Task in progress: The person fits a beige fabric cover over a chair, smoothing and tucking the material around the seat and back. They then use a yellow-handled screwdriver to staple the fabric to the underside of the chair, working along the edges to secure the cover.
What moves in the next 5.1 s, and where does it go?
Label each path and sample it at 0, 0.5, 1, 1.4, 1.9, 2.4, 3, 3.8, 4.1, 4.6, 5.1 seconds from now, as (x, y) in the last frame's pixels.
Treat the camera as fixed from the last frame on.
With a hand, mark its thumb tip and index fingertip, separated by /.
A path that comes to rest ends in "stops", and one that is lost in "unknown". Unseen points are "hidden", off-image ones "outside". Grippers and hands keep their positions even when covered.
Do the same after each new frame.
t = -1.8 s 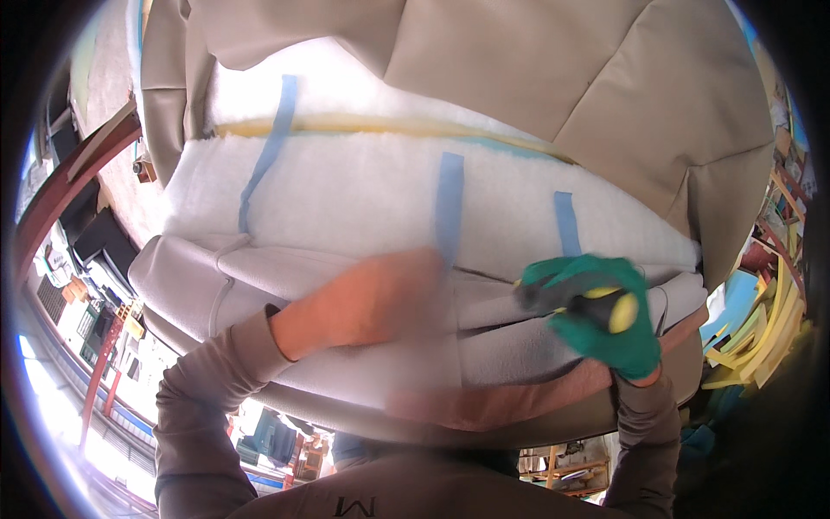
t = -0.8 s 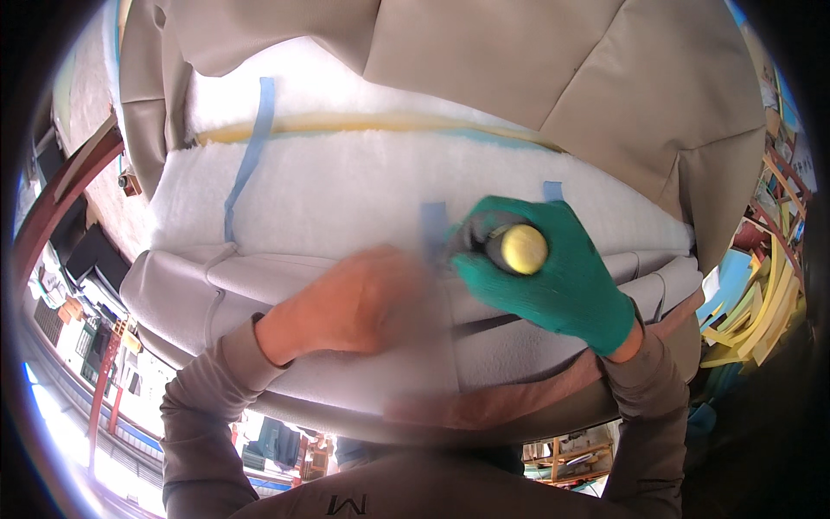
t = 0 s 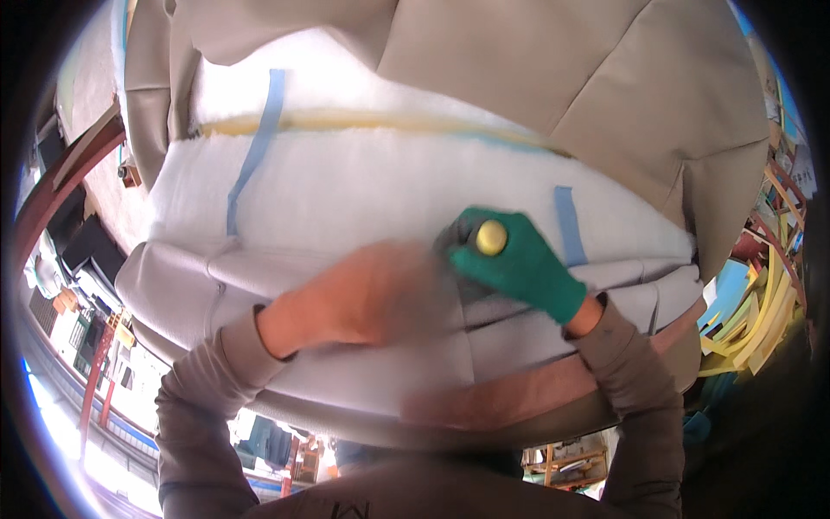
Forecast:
yellow and black screwdriver: (477, 241) (528, 237) (465, 238) (513, 230) (515, 230) (485, 234) (666, 231) (648, 225) (631, 278) (654, 305) (654, 292)
beige cover with grey lining: (447, 348) (443, 348) (444, 348) (446, 349) (447, 346) (450, 345) (442, 332) (442, 385) (450, 374) (465, 366) (495, 353)
blue fabric strap: (569, 226) (569, 226) (569, 226) (569, 226) (569, 226) (569, 226) (569, 226) (569, 226) (569, 226) (625, 225) (663, 206)
left hand: (411, 307)/(417, 287) (413, 308)/(418, 271) (406, 312)/(399, 268) (420, 305)/(417, 289) (424, 301)/(426, 288) (421, 288)/(408, 282) (425, 261)/(419, 253) (553, 377)/(568, 355) (565, 294)/(542, 289) (632, 181)/(607, 189) (612, 230)/(573, 215)
right hand: (451, 260)/(446, 248) (523, 226)/(519, 217) (443, 257)/(443, 244) (506, 223)/(505, 217) (499, 240)/(497, 236) (468, 254)/(472, 249) (683, 244)/(680, 210) (616, 253)/(621, 224) (606, 299)/(616, 269) (624, 322)/(648, 293) (632, 301)/(649, 283)

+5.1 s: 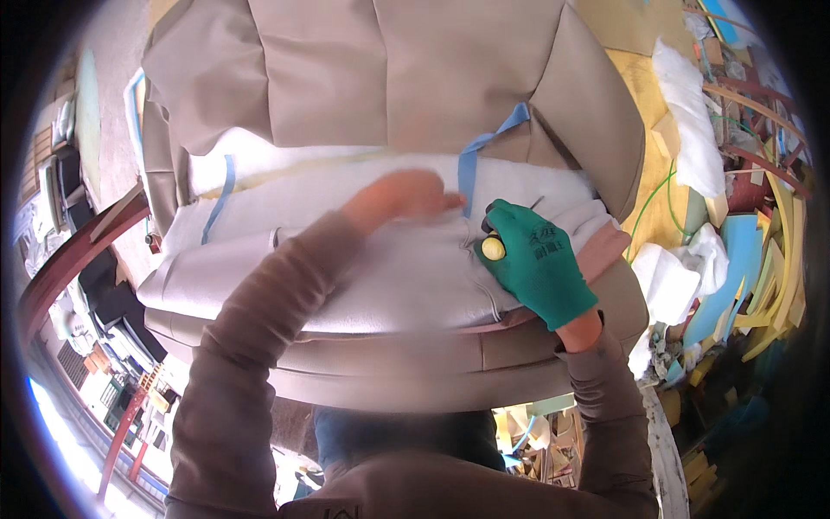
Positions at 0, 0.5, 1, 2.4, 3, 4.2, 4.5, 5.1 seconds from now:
yellow and black screwdriver: (511, 231) (543, 163) (572, 154) (549, 183) (543, 194) (541, 212) (535, 210) (549, 192)
beige cover with grey lining: (311, 292) (317, 270) (314, 282) (349, 309) (351, 298) (349, 290) (339, 291) (342, 294)
blue fabric strap: (476, 144) (476, 144) (476, 144) (456, 149) (454, 144) (458, 141) (454, 155) (455, 144)
left hand: (463, 195)/(434, 198) (474, 217)/(466, 212) (446, 219)/(445, 219) (438, 249)/(428, 253) (455, 235)/(449, 229) (451, 259)/(447, 255) (453, 264)/(452, 256) (432, 274)/(432, 268)
right hand: (486, 248)/(493, 221) (520, 175)/(532, 161) (561, 127)/(564, 122) (549, 177)/(545, 169) (544, 195)/(536, 184) (542, 214)/(537, 204) (544, 225)/(535, 211) (555, 209)/(541, 186)

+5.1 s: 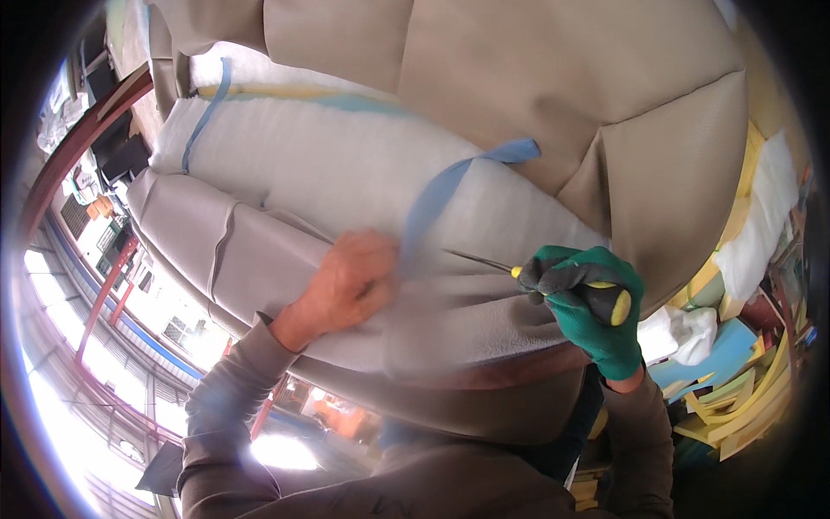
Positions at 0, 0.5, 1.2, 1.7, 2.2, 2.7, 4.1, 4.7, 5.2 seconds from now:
yellow and black screwdriver: (545, 280) (494, 230) (534, 267) (542, 284) (517, 270) (506, 262) (541, 271) (541, 205) (565, 238)
blue fabric strap: (451, 175) (450, 175) (447, 168) (452, 176) (452, 176) (449, 175) (450, 170) (471, 189) (467, 205)
left hand: (384, 284)/(387, 278) (396, 282)/(397, 273) (396, 272)/(400, 265) (394, 280)/(392, 276) (398, 285)/(394, 278) (396, 283)/(406, 274) (399, 278)/(402, 272) (396, 303)/(401, 293) (379, 305)/(396, 296)
right hand: (540, 299)/(538, 274) (480, 230)/(480, 223) (526, 281)/(527, 266) (531, 307)/(531, 276) (520, 287)/(517, 273) (497, 263)/(496, 257) (540, 266)/(546, 256) (537, 196)/(537, 180) (584, 227)/(586, 208)

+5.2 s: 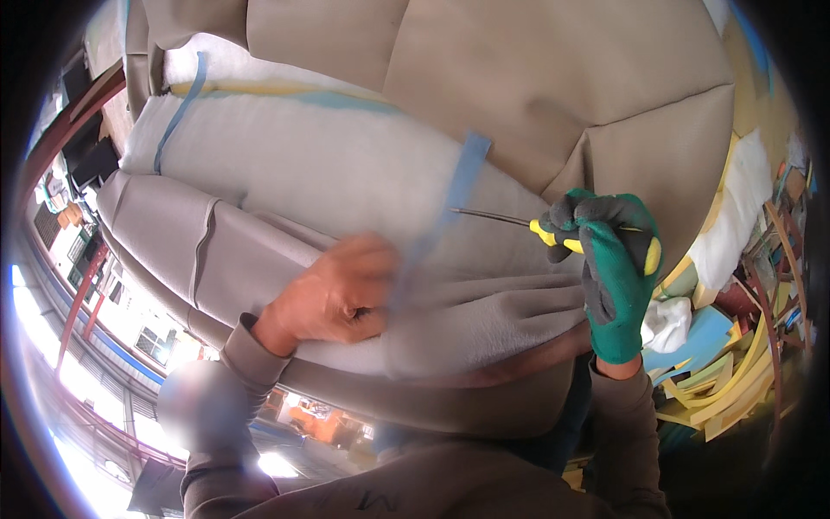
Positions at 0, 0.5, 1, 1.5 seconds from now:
yellow and black screwdriver: (560, 235) (562, 237) (563, 251) (526, 266)
blue fabric strap: (454, 204) (465, 207) (460, 213) (447, 220)
left hand: (367, 309)/(385, 298) (378, 317)/(365, 313) (389, 314)/(370, 315) (402, 258)/(392, 254)
right hand: (578, 224)/(581, 206) (597, 232)/(591, 212) (597, 246)/(593, 230) (552, 260)/(548, 246)

